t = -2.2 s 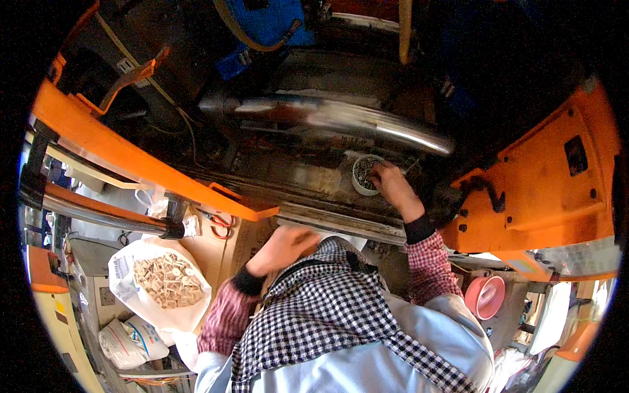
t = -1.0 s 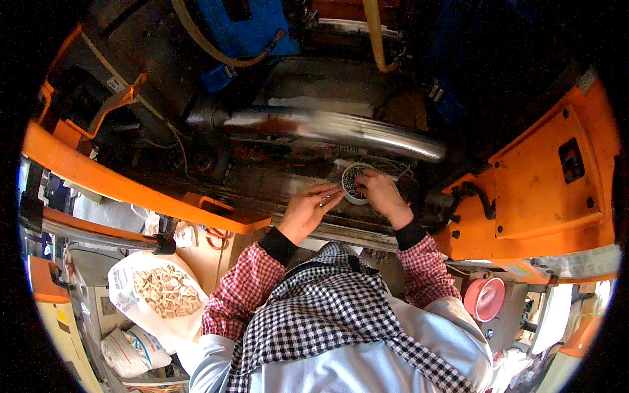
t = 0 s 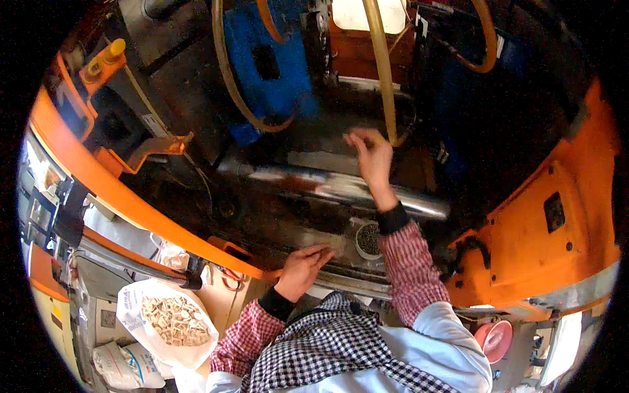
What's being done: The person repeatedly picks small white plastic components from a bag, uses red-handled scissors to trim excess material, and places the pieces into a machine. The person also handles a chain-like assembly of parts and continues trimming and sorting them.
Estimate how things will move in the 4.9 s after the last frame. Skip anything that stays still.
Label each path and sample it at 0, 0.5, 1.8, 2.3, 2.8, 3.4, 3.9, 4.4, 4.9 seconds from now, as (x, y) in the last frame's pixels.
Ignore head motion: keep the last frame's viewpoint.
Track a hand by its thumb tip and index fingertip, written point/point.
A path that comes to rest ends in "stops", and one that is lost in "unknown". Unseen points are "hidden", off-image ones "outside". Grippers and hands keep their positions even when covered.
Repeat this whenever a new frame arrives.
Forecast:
left hand: (320, 254)/(327, 247) (308, 259)/(316, 258) (301, 206)/(312, 218) (299, 236)/(310, 245) (293, 242)/(305, 247) (294, 213)/(305, 224) (290, 216)/(302, 224) (290, 239)/(300, 247) (290, 236)/(299, 247)
right hand: (354, 138)/(353, 137) (335, 74)/(340, 70) (315, 213)/(314, 208) (340, 67)/(342, 64) (329, 63)/(336, 52) (304, 218)/(304, 208) (326, 137)/(326, 139) (333, 49)/(336, 42) (333, 43)/(339, 33)

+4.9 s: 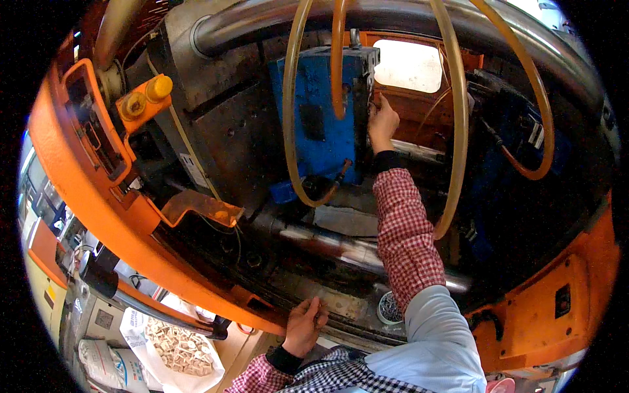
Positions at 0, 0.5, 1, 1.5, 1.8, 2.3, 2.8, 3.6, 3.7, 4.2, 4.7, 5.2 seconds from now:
orange sliding machine door: (118, 236) (118, 236) (118, 236) (118, 236) (118, 236) (118, 236) (118, 236) (122, 157) (162, 164) (383, 277) (358, 289) (264, 236)
left hand: (314, 297)/(322, 308) (327, 291)/(337, 299) (370, 299)/(377, 309) (384, 308)/(400, 292) (357, 303)/(371, 287) (305, 351)/(309, 346) (268, 356)/(267, 343) (249, 349)/(249, 335) (275, 371)/(280, 356) outside/(465, 388) outside (196, 362)/(194, 362)
right hand: (374, 105)/(381, 95) (376, 136)/(386, 115) (384, 310)/(384, 303) (420, 301)/(421, 297) (384, 218)/(384, 216) (376, 86)/(382, 87) (378, 94)/(378, 83) (332, 358)/(331, 348) (337, 367)/(339, 362) (341, 368)/(345, 366) (343, 369)/(344, 365) (273, 335)/(269, 326)

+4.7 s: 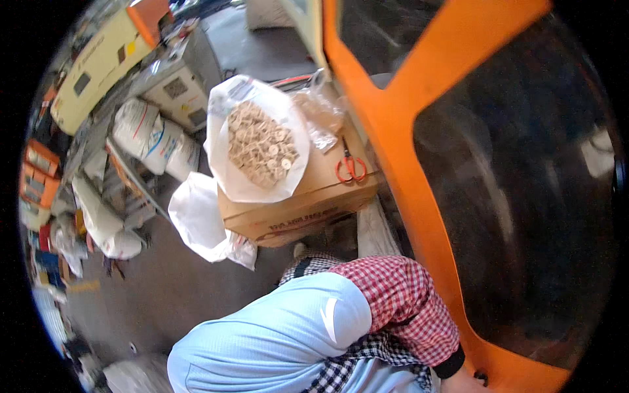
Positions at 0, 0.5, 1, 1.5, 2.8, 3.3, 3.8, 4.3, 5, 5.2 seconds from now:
orange sliding machine door: (491, 226) (454, 117) stops
red-handled scissors: (349, 164) (349, 164) (353, 163) (309, 181) (295, 161) (291, 156) (275, 171) stops
curved white plastic runner with discs: hidden hidden hidden (257, 153) (257, 153) (259, 150) (242, 150) (241, 155) (244, 156) (247, 154)
left hand: outside (265, 169)/(262, 168) (259, 153)/(259, 155) (257, 150)/(255, 156) (247, 154)/(246, 157) (249, 152)/(249, 157) (249, 154)/(249, 151) (254, 157)/(254, 153) (257, 158)/(257, 155) (261, 157)/(260, 154)
right hand: (379, 275)/(382, 273) (356, 199)/(361, 189) (357, 171)/(367, 171) (320, 188)/(319, 201) (295, 171)/(308, 179) (292, 166)/(305, 172) (278, 176)/(286, 199) (276, 166)/(283, 196) (277, 169)/(282, 202) (276, 168)/(282, 201)

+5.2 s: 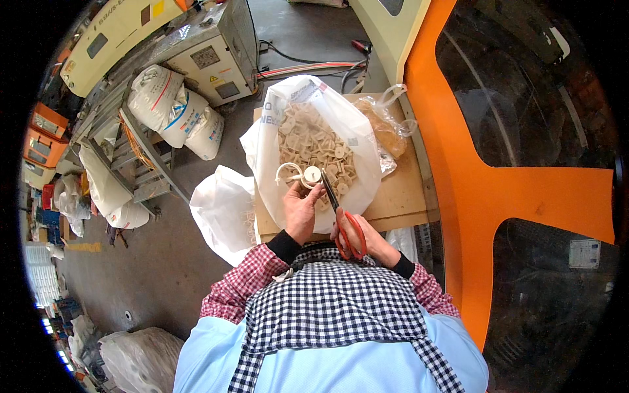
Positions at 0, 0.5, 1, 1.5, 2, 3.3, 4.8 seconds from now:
orange sliding machine door: (523, 199) (523, 199) (523, 199) (523, 199) (523, 199) (523, 199) (587, 320)
red-handled scissors: (341, 216) (342, 213) (343, 213) (343, 214) (352, 215) (410, 197) (410, 197)
left hand: (319, 184)/(317, 177) (322, 185)/(321, 178) (324, 185)/(323, 178) (326, 186)/(324, 180) (317, 181)/(318, 178) (240, 219)/(242, 222) (457, 388)/(470, 383)
right hand: (341, 208)/(337, 240) (341, 206)/(340, 240) (342, 206)/(341, 239) (343, 207)/(341, 239) (347, 208)/(352, 212) (419, 224)/(423, 225) (427, 335)/(424, 334)

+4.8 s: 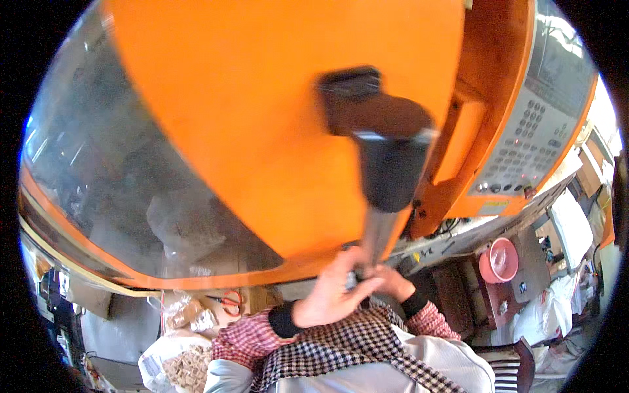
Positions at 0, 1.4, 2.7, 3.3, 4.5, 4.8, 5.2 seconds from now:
orange sliding machine door: (216, 138) (151, 250) stops
white plastic runner with discs and stems: hidden hidden hidden (307, 63) (250, 83) (252, 83) (267, 83)
left hand: (375, 281)/(372, 261) (315, 216)/(326, 217) (326, 257)/(326, 253) (310, 276)/(314, 278) (287, 292)/(290, 293) stops
right hand: (365, 278)/(369, 277) (336, 216)/(334, 212) (324, 246)/(323, 238) (311, 267)/(308, 256) (264, 72)/(260, 76) (269, 73)/(267, 75) (289, 82)/(282, 84)

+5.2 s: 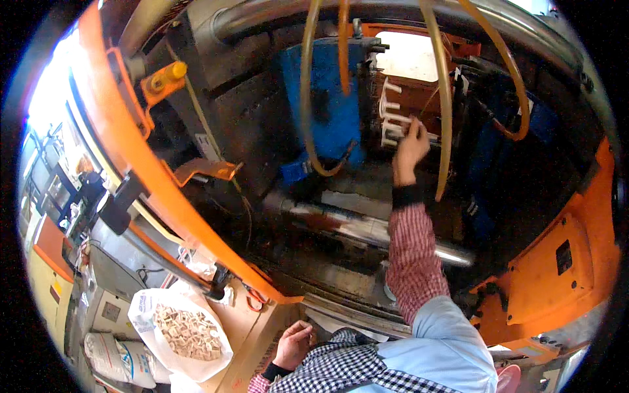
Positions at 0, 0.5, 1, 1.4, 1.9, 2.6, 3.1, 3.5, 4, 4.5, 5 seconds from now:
white plastic runner with discs and stems: (391, 116) (301, 317) (258, 343) (230, 348) (196, 352) (187, 350) (175, 356) (166, 361) (179, 360) (181, 362) (183, 363)
left hand: (309, 328)/(311, 329) (265, 345)/(269, 348) (240, 364)/(242, 364) (225, 370)/(228, 370) (207, 379)/(210, 378) (191, 365)/(194, 365) (180, 351)/(184, 352) (185, 358)/(183, 357) (190, 355)/(196, 356) (205, 361)/(204, 355) (193, 353)/(201, 354)
right hand: (416, 127)/(406, 124) (339, 298)/(333, 299) (292, 323)/(289, 325) (255, 326)/(254, 327) (214, 331)/(217, 332) (208, 332)/(210, 334) (206, 341)/(204, 335) (187, 354)/(179, 345) (181, 344)/(174, 342) (162, 377)/(153, 377) (198, 348)/(191, 349)

